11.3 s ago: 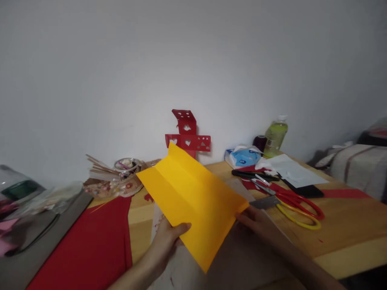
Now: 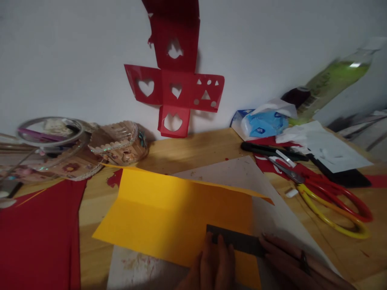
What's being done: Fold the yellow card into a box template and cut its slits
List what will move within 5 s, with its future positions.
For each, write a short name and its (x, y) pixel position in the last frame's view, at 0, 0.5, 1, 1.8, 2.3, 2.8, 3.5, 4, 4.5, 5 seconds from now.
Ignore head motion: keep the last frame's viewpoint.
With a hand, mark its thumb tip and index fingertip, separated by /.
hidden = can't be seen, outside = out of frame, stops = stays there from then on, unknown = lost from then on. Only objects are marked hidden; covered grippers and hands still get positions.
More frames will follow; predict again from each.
metal ruler: (247, 243) (247, 244) (242, 241) (241, 245) (242, 246) (249, 249) (242, 246) (236, 245) (233, 242) (233, 243)
white pen with black band: hidden hidden (308, 252) (285, 283) (291, 280) (315, 285) (293, 241) (261, 227) (257, 226) (257, 227)
left hand: (223, 267)/(229, 245) (218, 265)/(226, 245) (223, 271)/(231, 246) (230, 279)/(232, 248) (228, 277)/(227, 252) (224, 278)/(227, 250) (224, 279)/(230, 252) (228, 278)/(229, 246) (224, 272)/(228, 246) (223, 274)/(226, 248)

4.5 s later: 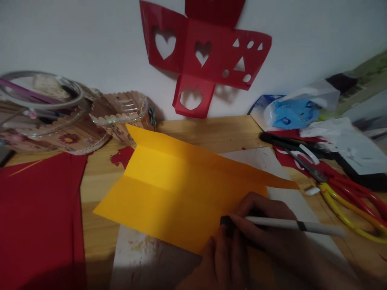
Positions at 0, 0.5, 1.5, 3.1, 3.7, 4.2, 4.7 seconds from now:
yellow card sheet: (193, 195) (193, 195) (193, 195) (193, 195) (202, 210) (306, 280) (248, 185)
metal ruler: (247, 234) (245, 234) (246, 232) (268, 245) (300, 233) outside outside
white pen with black band: (284, 224) (285, 224) (300, 236) outside outside hidden outside
left hand: (236, 262)/(241, 237) (232, 263)/(236, 238) (239, 269)/(239, 239) (243, 275)/(240, 244) outside/(263, 281) outside (185, 207)/(184, 199)
right hand: (231, 212)/(237, 223) (229, 212)/(237, 224) (239, 217)/(249, 232) (294, 256)/(288, 236) (344, 277)/(335, 254) outside outside

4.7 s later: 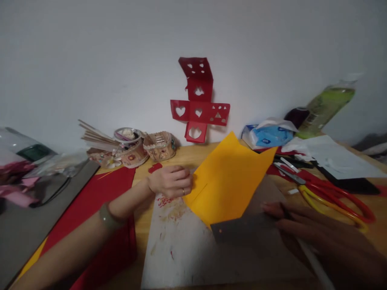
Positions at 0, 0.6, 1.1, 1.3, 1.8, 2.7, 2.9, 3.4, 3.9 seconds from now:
yellow card sheet: (229, 179) (216, 173) (220, 170) (223, 171) stops
metal ruler: (245, 226) (220, 204) (219, 194) stops
white pen with black band: (314, 262) (254, 226) (250, 215) (249, 217) (242, 212) stops
left hand: (190, 186)/(190, 185) (179, 199)/(188, 191) (191, 209)/(196, 202) (190, 207)/(194, 201) (192, 214)/(201, 206) (194, 212)/(202, 208) (193, 213)/(201, 208) (203, 226)/(206, 216) (204, 221)/(208, 214)
right hand: (280, 229)/(267, 223) (243, 200)/(229, 204) (242, 191)/(228, 193) (245, 199)/(228, 199) (243, 199)/(222, 194) (243, 200)/(223, 198) (242, 198)/(227, 200) (241, 196)/(226, 199) (241, 194)/(227, 198)

